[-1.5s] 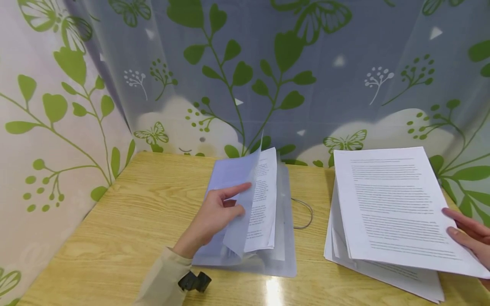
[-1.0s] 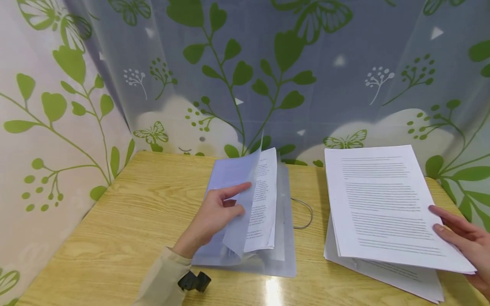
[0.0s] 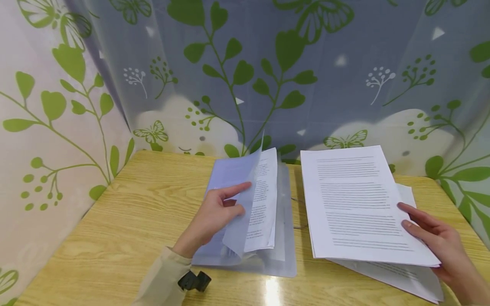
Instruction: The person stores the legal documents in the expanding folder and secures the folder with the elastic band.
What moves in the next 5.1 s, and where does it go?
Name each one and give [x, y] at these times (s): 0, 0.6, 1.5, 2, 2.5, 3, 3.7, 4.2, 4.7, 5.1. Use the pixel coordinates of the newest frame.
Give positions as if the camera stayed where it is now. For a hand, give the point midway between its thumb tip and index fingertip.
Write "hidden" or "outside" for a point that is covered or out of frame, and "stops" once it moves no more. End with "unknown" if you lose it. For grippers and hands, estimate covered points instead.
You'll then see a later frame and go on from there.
stack of printed white documents: [357, 204] [345, 202] [334, 201] [329, 200] [317, 200] [306, 203] [298, 202] [290, 206] [285, 208] [282, 209]
right hand: [394, 210] [382, 207] [369, 204] [365, 203] [352, 199] [340, 201] [330, 199] [324, 200] [320, 204] [317, 205]

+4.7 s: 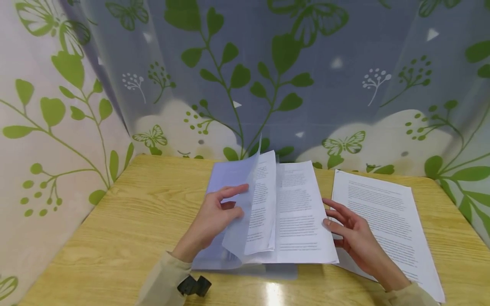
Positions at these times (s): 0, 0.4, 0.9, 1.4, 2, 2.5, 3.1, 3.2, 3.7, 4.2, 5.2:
right hand: [319, 206] [316, 207] [313, 206] [308, 204] [301, 202] [296, 202] [293, 203] [293, 203] [288, 203] [285, 204] [280, 204]

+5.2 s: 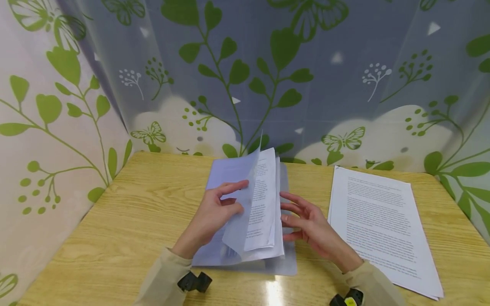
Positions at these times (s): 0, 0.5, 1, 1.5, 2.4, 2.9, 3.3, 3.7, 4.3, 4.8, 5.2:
left hand: [246, 193] [246, 193] [246, 194] [246, 196] [242, 192] [241, 190] [240, 189] [237, 187] stops
right hand: [280, 201] [279, 201] [279, 203] [280, 205] [315, 206] [340, 212] [364, 212] [380, 214] [399, 232] [401, 228] [397, 227]

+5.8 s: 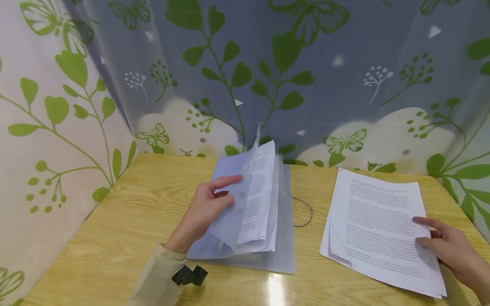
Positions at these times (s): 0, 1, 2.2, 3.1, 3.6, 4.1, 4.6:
stack of printed white documents with a folded corner: [380, 227] [385, 219] [368, 209] [343, 205] [336, 205] [333, 201] [331, 197]
right hand: [408, 227] [416, 213] [396, 210] [372, 204] [364, 202] [361, 197] [360, 190]

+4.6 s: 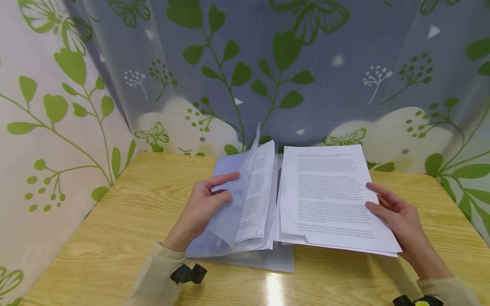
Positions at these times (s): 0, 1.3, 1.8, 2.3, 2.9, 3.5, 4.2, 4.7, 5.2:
stack of printed white documents with a folded corner: [330, 196] [328, 196] [328, 202] [323, 204] [314, 204] [309, 200] [302, 205] [299, 204] [296, 202]
right hand: [359, 189] [356, 192] [355, 196] [351, 197] [342, 196] [340, 194] [334, 195] [331, 193] [329, 191]

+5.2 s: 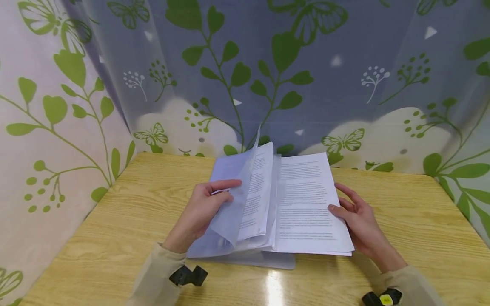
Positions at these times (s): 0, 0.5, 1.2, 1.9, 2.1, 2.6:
stack of printed white documents with a folded corner: [296, 202] [293, 201] [288, 200] [284, 200] [283, 200] [281, 203]
right hand: [327, 191] [325, 190] [319, 187] [313, 187] unknown

